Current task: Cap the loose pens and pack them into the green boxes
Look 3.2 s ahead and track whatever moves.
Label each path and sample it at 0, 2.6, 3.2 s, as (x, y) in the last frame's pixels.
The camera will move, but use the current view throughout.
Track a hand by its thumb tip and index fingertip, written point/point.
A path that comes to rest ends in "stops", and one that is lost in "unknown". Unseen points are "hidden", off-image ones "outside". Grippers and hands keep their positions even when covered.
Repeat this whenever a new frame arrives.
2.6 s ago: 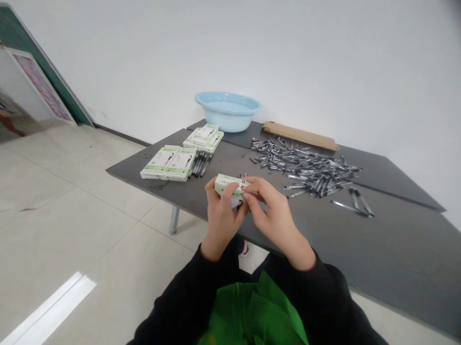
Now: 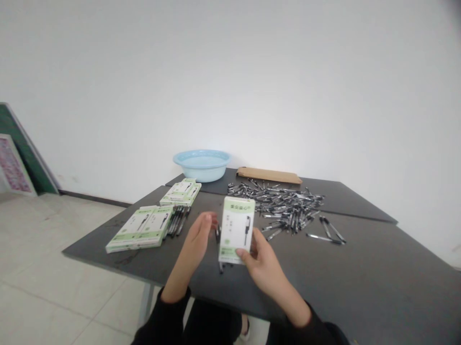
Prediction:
green and white pen box: (236, 230) (255, 208) (185, 203)
right hand: (236, 251)/(237, 234) (255, 217)/(252, 212) (185, 210)/(186, 208)

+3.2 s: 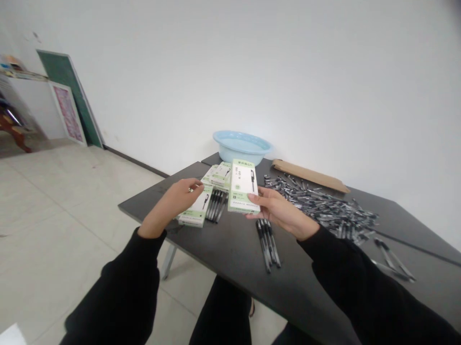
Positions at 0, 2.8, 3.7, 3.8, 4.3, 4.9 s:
green and white pen box: (243, 187) hidden hidden hidden outside outside
green and white pen box: (223, 173) hidden (227, 168) (234, 169) (342, 254) (306, 258)
left hand: (204, 186)/(203, 187) (203, 202)/(202, 198) (202, 202)/(202, 198) (202, 201)/(202, 197) (203, 200)/(201, 194) (203, 200)/(201, 194)

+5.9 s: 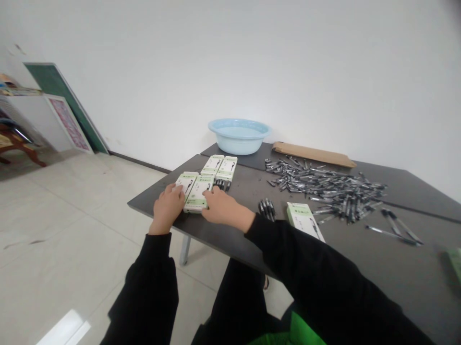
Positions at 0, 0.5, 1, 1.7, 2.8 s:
green and white pen box: (200, 192) (199, 192) (194, 182) (308, 225) (313, 230)
green and white pen box: (182, 188) (174, 189) (168, 190) (259, 186) (321, 226)
left hand: (182, 193)/(182, 188) (180, 196)/(172, 192) (176, 201)/(165, 192) (258, 200)/(246, 185) (311, 231)/(296, 238)
right hand: (204, 208)/(205, 198) (181, 199)/(205, 182) (186, 194)/(204, 171) (301, 230)/(314, 212) (322, 225)/(317, 215)

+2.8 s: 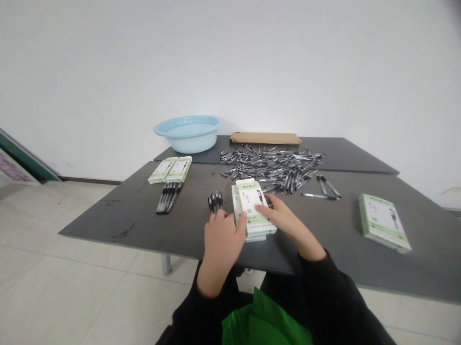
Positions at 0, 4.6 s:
green and white pen box: (163, 170) (129, 203)
green and white pen box: (179, 170) (132, 212)
left hand: (242, 215)/(236, 224) (141, 209)/(118, 188)
right hand: (254, 206)/(255, 198) (264, 204)/(269, 200)

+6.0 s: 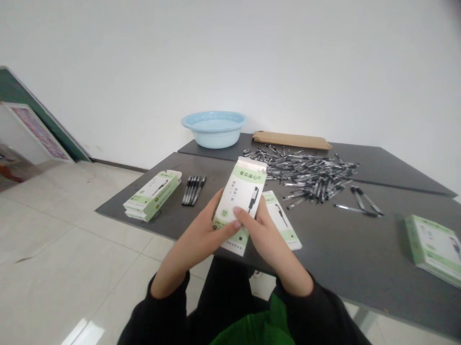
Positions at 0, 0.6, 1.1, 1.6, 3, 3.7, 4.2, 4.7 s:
green and white pen box: (437, 248) (437, 248) (437, 248) (437, 248) (437, 248) (437, 248) (437, 248) (447, 242)
green and white pen box: (280, 221) (280, 221) (280, 221) (280, 221) (239, 205) (216, 212) stops
green and white pen box: (237, 213) (155, 187) (154, 188) hidden (149, 190) stops
green and white pen box: (241, 196) (157, 178) (156, 179) hidden (143, 183) stops
left hand: (242, 222)/(235, 188) (142, 178)/(146, 183) (137, 182)/(142, 185) (125, 176)/(134, 179) (242, 210)/(240, 206) (208, 205)/(207, 205) unknown

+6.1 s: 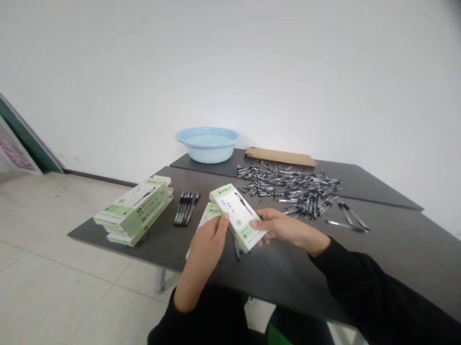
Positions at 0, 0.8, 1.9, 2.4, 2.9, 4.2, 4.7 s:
green and white pen box: (238, 217) (189, 171) stops
green and white pen box: (207, 223) (207, 223) (207, 223) (207, 223) (209, 224) (323, 238) (320, 238)
left hand: (226, 215)/(227, 234) (222, 242)/(218, 223) (224, 246)/(219, 223) (222, 247)/(219, 223) (215, 247)/(216, 223) (304, 224)/(298, 220) (292, 219)/(302, 218)
right hand: (247, 224)/(246, 229) (193, 176)/(189, 171) (183, 173)/(184, 177) (186, 179)/(188, 177) unknown

